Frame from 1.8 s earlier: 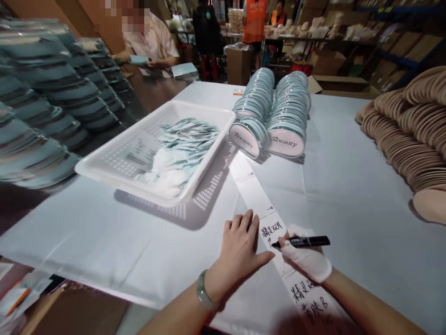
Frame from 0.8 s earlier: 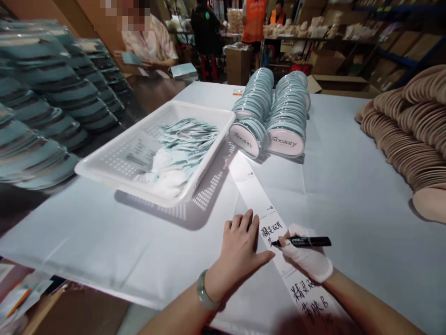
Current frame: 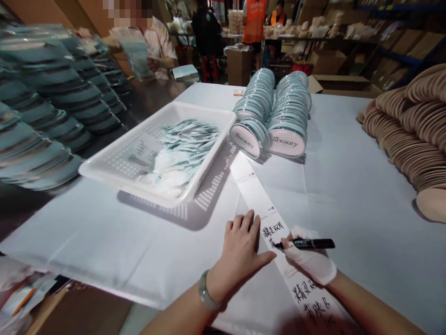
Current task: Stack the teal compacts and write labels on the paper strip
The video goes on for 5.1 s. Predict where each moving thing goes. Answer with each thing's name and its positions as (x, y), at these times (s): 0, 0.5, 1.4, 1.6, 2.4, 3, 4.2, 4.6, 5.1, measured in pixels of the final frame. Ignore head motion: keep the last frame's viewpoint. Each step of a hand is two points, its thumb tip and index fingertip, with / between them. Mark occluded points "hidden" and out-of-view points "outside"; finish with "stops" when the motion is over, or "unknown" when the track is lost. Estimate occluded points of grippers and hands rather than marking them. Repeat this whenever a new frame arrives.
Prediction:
black marker pen: (307, 244) (312, 239) (308, 239) (309, 239) (314, 239) (315, 241) (331, 253) (318, 263) (317, 266)
right hand: (283, 237)/(289, 249) (288, 230)/(297, 239) (284, 234)/(290, 241) (285, 232)/(290, 241) (290, 231)/(294, 240) (290, 233)/(300, 243) (304, 244)/(314, 248) (288, 255)/(297, 263) (290, 256)/(294, 265)

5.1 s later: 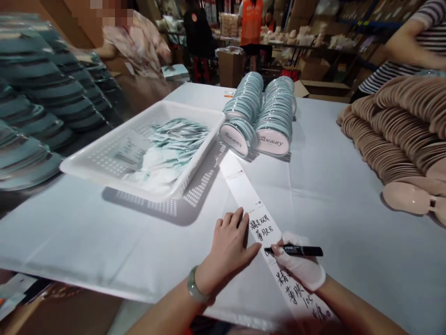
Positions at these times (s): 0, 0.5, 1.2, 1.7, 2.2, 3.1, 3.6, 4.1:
black marker pen: (296, 250) (316, 240) (314, 245) (299, 239) (300, 238) (314, 238) (311, 244) (307, 248)
right hand: (273, 243)/(277, 252) (291, 232)/(301, 242) (289, 236)/(296, 247) (274, 231)/(279, 239) (276, 233)/(282, 239) (288, 232)/(296, 239) (287, 238)/(291, 246) (284, 242)/(288, 250)

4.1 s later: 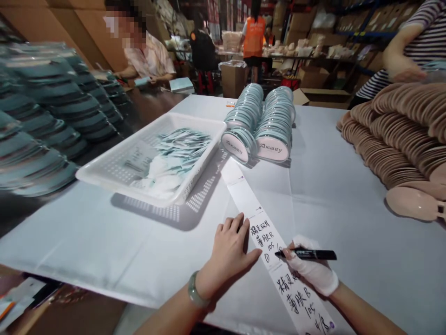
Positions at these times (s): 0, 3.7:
black marker pen: (307, 254) (263, 140)
white paper label strip: (267, 240) (251, 198)
left hand: (257, 249)/(249, 222) (233, 166)/(224, 156)
right hand: (284, 247)/(289, 256) (245, 135)/(248, 135)

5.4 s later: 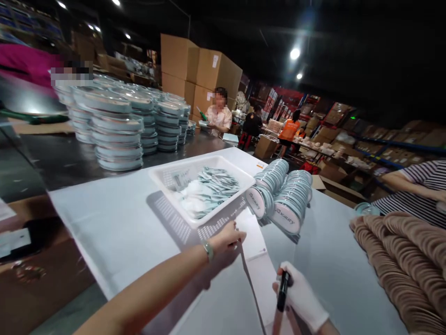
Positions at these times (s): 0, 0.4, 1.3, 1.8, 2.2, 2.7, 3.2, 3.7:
black marker pen: (283, 289) (299, 265) (283, 305) (261, 275) (299, 315) outside outside (328, 321)
white paper label strip: (261, 272) (274, 266) (264, 292) (251, 326) outside stops
left hand: (246, 229)/(244, 227) (245, 268)/(253, 224) (245, 239)/(249, 232) (245, 230)/(244, 224) (237, 294)/(234, 277) (225, 324)/(230, 293) (209, 305)/(219, 292) outside/(257, 301)
right hand: (277, 281)/(285, 278) (284, 252)/(295, 248) (277, 297)/(284, 294) (259, 271)/(261, 267) unknown

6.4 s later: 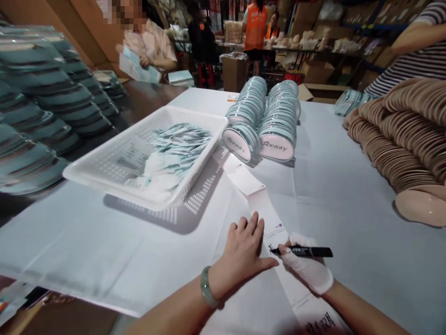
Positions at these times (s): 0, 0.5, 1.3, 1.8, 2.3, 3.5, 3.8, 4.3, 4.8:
black marker pen: (303, 251) (304, 249) (306, 250) (307, 251) (310, 246) (313, 248) (315, 247) (316, 246) (322, 242)
right hand: (278, 242)/(286, 254) (280, 238)/(286, 248) (280, 240)/(288, 250) (281, 242)/(290, 254) (285, 236)/(294, 247) (289, 240)/(298, 251) (290, 238)/(299, 247) (291, 236)/(300, 245) (297, 233)/(306, 241)

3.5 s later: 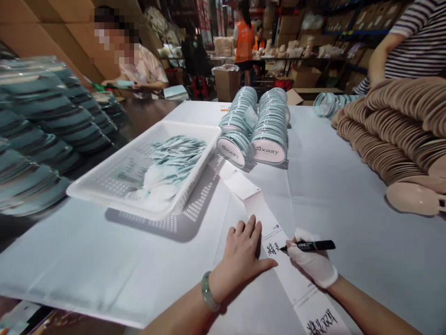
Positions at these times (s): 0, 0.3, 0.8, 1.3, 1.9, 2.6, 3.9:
black marker pen: (309, 246) (310, 244) (312, 243) (317, 239) (314, 238) (313, 242) (310, 261)
left hand: (277, 265)/(259, 223) (276, 266)/(260, 224) (276, 265)/(259, 224) (276, 265)/(260, 224) (277, 265)/(260, 224) (276, 265)/(260, 224) (279, 277)/(261, 227)
right hand: (286, 239)/(295, 250) (286, 237)/(296, 245) (287, 235)/(296, 244) (292, 232)/(303, 239) (292, 232)/(304, 240) (291, 235)/(302, 243) (283, 251)/(294, 262)

